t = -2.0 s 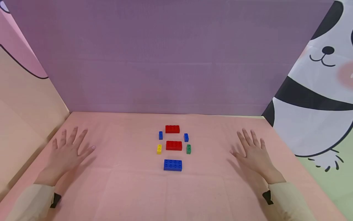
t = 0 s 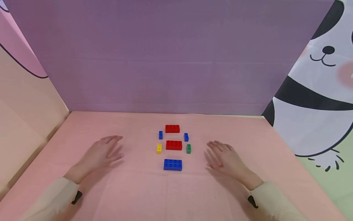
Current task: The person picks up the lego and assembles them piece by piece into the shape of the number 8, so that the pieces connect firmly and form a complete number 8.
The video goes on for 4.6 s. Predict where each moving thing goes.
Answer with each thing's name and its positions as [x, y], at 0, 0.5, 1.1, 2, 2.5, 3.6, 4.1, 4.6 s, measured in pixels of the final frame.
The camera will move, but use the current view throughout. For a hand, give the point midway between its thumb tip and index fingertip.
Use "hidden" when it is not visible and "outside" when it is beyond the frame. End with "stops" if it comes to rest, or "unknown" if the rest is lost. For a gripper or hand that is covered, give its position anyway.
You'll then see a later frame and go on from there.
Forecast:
left hand: [132, 145] [140, 147] [150, 149] [163, 147] [168, 148] stops
right hand: [213, 152] [205, 157] [196, 159] [186, 161] stops

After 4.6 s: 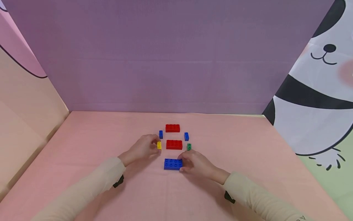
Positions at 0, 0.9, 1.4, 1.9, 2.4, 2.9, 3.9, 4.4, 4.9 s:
small yellow lego brick: [159, 145] [160, 146] [162, 155] [165, 159] stops
left hand: [168, 146] [169, 147] [171, 155] [173, 160] stops

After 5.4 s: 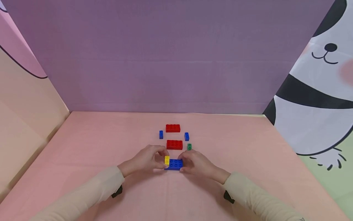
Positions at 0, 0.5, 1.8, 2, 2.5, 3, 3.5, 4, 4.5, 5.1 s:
small green lego brick: [189, 147] [189, 147] [189, 147] [189, 147] [189, 147] [189, 148] [189, 148] [187, 147] [184, 154] [182, 159]
right hand: [186, 163] [186, 163] [194, 145] [195, 145] [196, 147] [196, 147] [196, 147] [194, 147] [191, 153] [188, 159]

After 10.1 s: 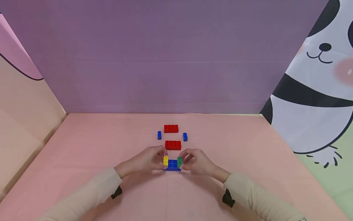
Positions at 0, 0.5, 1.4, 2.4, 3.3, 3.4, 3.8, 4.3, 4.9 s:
large red lego brick: [173, 145] [173, 145] [173, 145] [173, 146] [172, 145] [171, 145] [171, 144] [169, 144] [171, 154]
left hand: [174, 160] [174, 145] [175, 143] [175, 144] [174, 145] [174, 144] [174, 143] [171, 144] [172, 153]

